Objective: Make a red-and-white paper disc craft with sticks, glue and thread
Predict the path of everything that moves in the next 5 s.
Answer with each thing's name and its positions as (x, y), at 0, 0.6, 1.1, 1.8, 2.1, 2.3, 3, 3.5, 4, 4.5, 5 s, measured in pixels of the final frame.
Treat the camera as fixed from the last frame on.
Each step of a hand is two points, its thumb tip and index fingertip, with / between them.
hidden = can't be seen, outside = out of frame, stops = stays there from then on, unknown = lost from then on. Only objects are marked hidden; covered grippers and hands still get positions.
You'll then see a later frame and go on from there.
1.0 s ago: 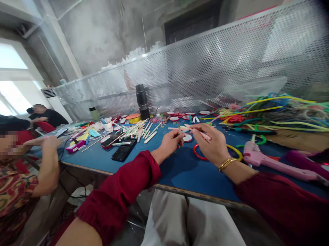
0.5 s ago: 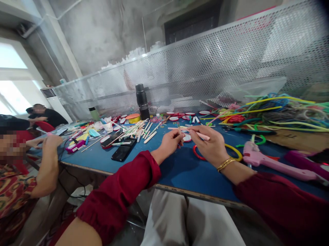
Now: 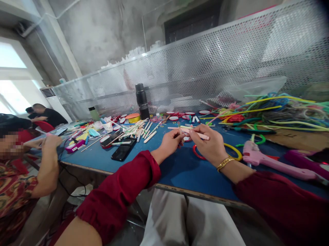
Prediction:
right hand: (192, 131)/(193, 136) (191, 132)/(192, 136) (191, 131)/(192, 135) (190, 132)/(191, 135) (191, 132)/(192, 135) (190, 132)/(191, 135) (190, 132)/(192, 135) (188, 134)/(183, 134) (195, 129)/(190, 131) (190, 132)/(192, 132) (192, 132)/(192, 134)

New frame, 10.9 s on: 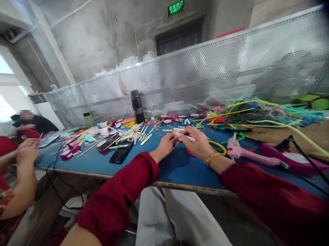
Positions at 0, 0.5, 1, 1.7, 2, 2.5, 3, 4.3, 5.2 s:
pale pink marker pen: (188, 137) (188, 137) (187, 137) (186, 126) (186, 126) (189, 129) (192, 134) (193, 133) (189, 136)
small wooden craft stick: (174, 133) (174, 133) (174, 133) (173, 130) (170, 127) (170, 129) (173, 133) stops
left hand: (180, 136)/(177, 141) (179, 136)/(177, 141) (180, 136)/(177, 141) (179, 135)/(177, 140) (174, 131)/(174, 136) (175, 132)/(175, 137) (179, 135)/(176, 139) stops
right hand: (182, 134)/(184, 138) (182, 134)/(184, 137) (181, 134)/(183, 138) (187, 125)/(188, 126) (189, 126)/(190, 127) (190, 124)/(190, 127) (185, 131)/(186, 136) (186, 130)/(188, 134) (182, 133)/(185, 137)

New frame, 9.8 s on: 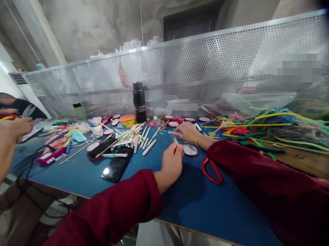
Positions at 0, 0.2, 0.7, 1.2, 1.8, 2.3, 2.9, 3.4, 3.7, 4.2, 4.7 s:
pale pink marker pen: (187, 126) (189, 127) (194, 134) stops
pink marker pen: (175, 134) (177, 129) (195, 162) (230, 169) (220, 165) (215, 165) stops
small wooden craft stick: (166, 136) (160, 132) (170, 135) (165, 135) (187, 147) stops
right hand: (176, 133)/(177, 134) (177, 130)/(178, 131) (189, 158)/(184, 156) (214, 153)/(210, 160) (206, 156)/(205, 156) (202, 157)/(202, 158) stops

